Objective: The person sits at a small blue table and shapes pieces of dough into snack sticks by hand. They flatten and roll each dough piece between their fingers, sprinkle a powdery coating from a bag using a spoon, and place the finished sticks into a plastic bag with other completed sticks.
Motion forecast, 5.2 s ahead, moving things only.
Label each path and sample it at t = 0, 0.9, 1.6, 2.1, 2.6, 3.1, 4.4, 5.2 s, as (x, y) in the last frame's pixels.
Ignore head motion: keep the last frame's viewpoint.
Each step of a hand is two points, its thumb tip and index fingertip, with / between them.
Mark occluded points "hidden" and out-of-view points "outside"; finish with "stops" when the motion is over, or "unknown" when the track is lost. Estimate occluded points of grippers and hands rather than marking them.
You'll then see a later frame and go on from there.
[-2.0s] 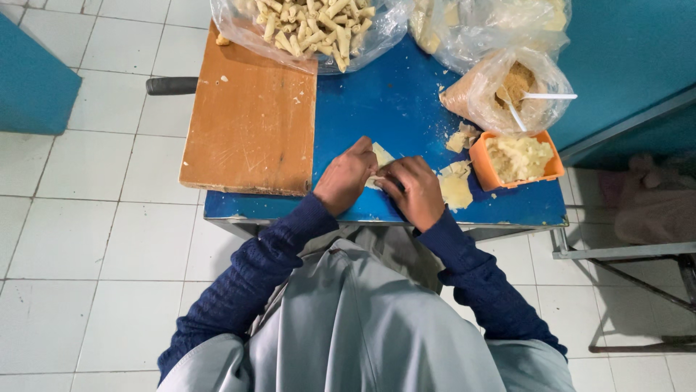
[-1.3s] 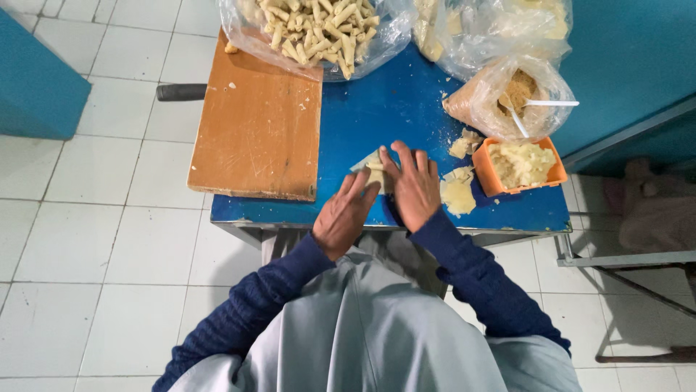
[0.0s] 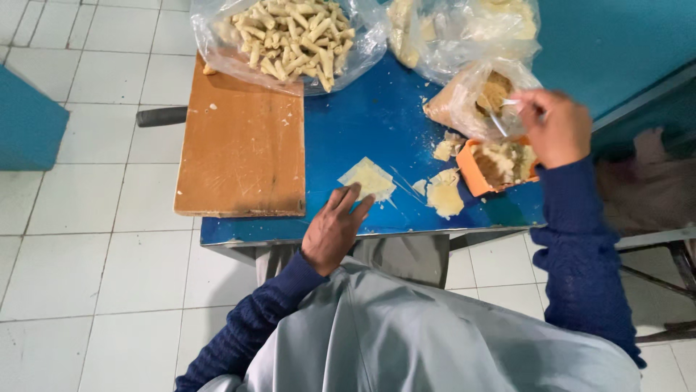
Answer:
white plastic spoon: (495, 120) (505, 116) (514, 114) (402, 173) (384, 182) (385, 181) (503, 112) (503, 112)
left hand: (355, 219)/(372, 196) (358, 216)/(370, 196) (360, 214)/(368, 195) (349, 197)/(341, 192) (348, 190)/(343, 193) (353, 188)/(351, 181) (358, 199)/(358, 181) (363, 206)/(362, 180)
right hand: (517, 101)/(516, 98) (525, 123)/(517, 116) (536, 121)/(529, 116) (433, 180)/(424, 176) (413, 181)/(406, 176) (417, 178)/(409, 174) (411, 184)/(406, 173) (391, 185)/(397, 181)

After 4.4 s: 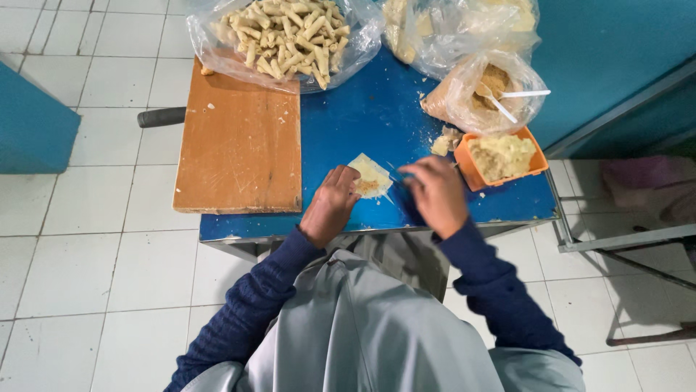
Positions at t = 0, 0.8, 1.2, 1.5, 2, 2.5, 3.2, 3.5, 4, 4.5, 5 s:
pale pastry wrapper roll: (370, 177) (369, 178) (366, 177) (366, 175) (364, 175) (364, 174) (363, 175) (360, 172) (360, 174) (356, 167) (358, 149)
left hand: (357, 196)/(357, 178) (362, 202)/(361, 176) (364, 203)/(362, 178) (364, 206)/(363, 182) (355, 176)/(357, 175) (357, 181)/(358, 173) (356, 184)/(355, 174) (345, 204)/(360, 178) (345, 213)/(353, 184) stops
right hand: (410, 180)/(404, 169) (390, 181)/(396, 177) (385, 188)/(379, 172) (378, 185)/(380, 180) (371, 182)/(372, 175) (368, 184)/(368, 178) (369, 180)/(368, 173) (376, 183)/(368, 172) (377, 186)/(366, 173) (378, 166)/(352, 144) (354, 145)/(348, 133)

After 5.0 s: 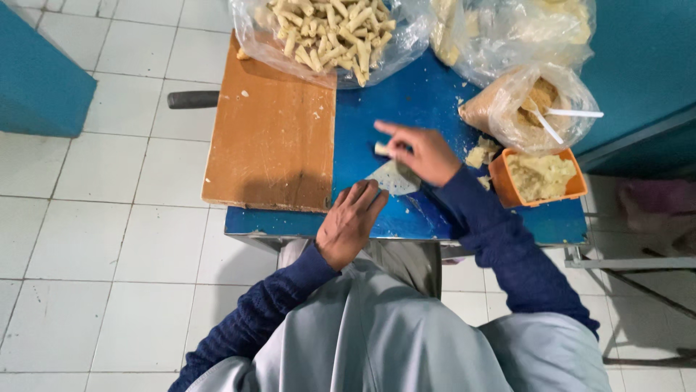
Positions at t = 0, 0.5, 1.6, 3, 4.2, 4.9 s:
white plastic spoon: (545, 124) (545, 124) (548, 126) (411, 181) (551, 116) (540, 124)
left hand: (369, 216)/(384, 194) (376, 185)/(367, 176) (462, 182)/(462, 169) (373, 181)/(367, 167) (390, 190)/(390, 169) (391, 196)/(391, 167)
right hand: (383, 146)/(378, 133) (544, 67)/(533, 60) (567, 136)/(562, 129) (439, 191)/(434, 184) (563, 130)/(569, 114) (417, 179)/(421, 175)

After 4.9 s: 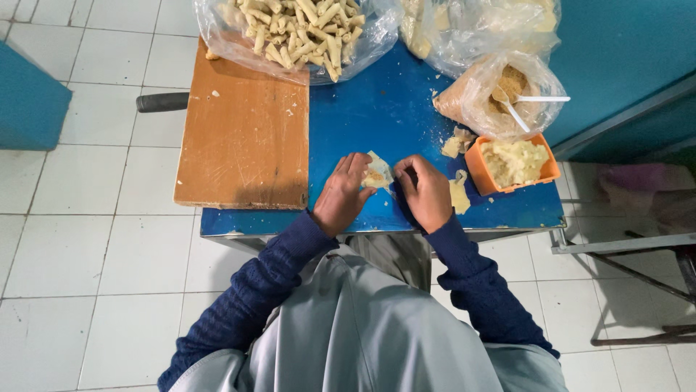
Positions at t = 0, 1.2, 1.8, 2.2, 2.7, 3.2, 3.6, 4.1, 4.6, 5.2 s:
pale pastry wrapper roll: (376, 172) (375, 169) (373, 166) (373, 171) (370, 168) (372, 166) (372, 163) (371, 156) (369, 150) (375, 170)
left hand: (373, 191)/(371, 162) (374, 191)/(373, 171) (368, 169)/(368, 169) (374, 162)/(368, 164) (368, 173)/(370, 161) (367, 167)/(366, 162) (366, 166)/(364, 158) (361, 155)/(364, 148) (350, 158)/(348, 126) (369, 170)/(371, 163)
right hand: (398, 172)/(402, 168) (385, 169)/(389, 167) (384, 172)/(383, 166) (379, 167)/(381, 163) (376, 174)/(379, 166) (376, 171)/(379, 162) (378, 168)/(380, 157) (389, 166)/(381, 153) (378, 152)/(374, 144) (399, 170)/(396, 160)

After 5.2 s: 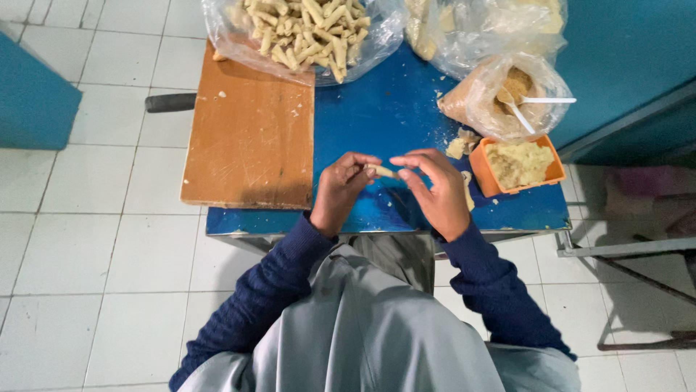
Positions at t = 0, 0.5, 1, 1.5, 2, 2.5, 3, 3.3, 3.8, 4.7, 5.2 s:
pale pastry wrapper roll: (380, 171) (390, 182) (387, 185) (393, 191) (392, 195) (385, 190) hidden hidden hidden hidden hidden
clear plastic wrapper bag: (454, 34) (454, 34) (454, 34) (454, 34) (454, 34) (454, 34) (454, 34) (454, 34) (459, 16) (453, 18) (444, 6)
left hand: (373, 171)/(376, 163) (380, 181)/(385, 169) (386, 186)/(384, 169) (390, 191)/(390, 175) (382, 190)/(381, 178) (371, 184)/(372, 174) (368, 195)/(367, 175) (384, 199)/(388, 191) (447, 51)/(438, 41) (471, 123)/(480, 80) (290, 155)/(289, 134)
right hand: (404, 171)/(400, 161) (498, 200)/(502, 190) (409, 209)/(406, 184) (404, 205)/(408, 191) (396, 198)/(408, 176) (387, 195)/(402, 163) (419, 43)/(422, 23) (527, 149)/(533, 143) (489, 14)/(467, 4) (443, 30)/(432, 19) outside

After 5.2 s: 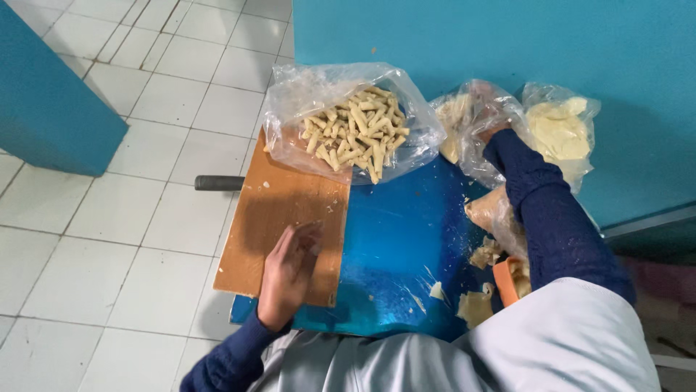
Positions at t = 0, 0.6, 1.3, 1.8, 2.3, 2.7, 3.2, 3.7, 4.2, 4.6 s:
clear plastic wrapper bag: (478, 125) (488, 132) (499, 131) (494, 135) (497, 141) (463, 215) (274, 166) (374, 168) (467, 247) (449, 288)
stack of pastry wrappers: (451, 123) (468, 127) (488, 146) (468, 141) (467, 142) (424, 219) (386, 259) (427, 347) stops
left hand: (318, 246)/(320, 226) (329, 271)/(337, 255) (372, 281)/(383, 264) (358, 278)/(369, 263) (378, 268)/(376, 238) (381, 186)/(391, 181) (180, 141)/(169, 107) (292, 103)/(302, 74) (424, 216)/(443, 206) (442, 242)/(461, 237)
right hand: (440, 102)/(448, 70) (450, 121)/(460, 90) (465, 130)/(471, 112) (430, 138)/(433, 104) (443, 143)/(436, 99) (431, 214)/(418, 176) (390, 263)/(395, 226) (448, 268)/(470, 176) (464, 220)/(488, 186) (494, 262)/(474, 244)

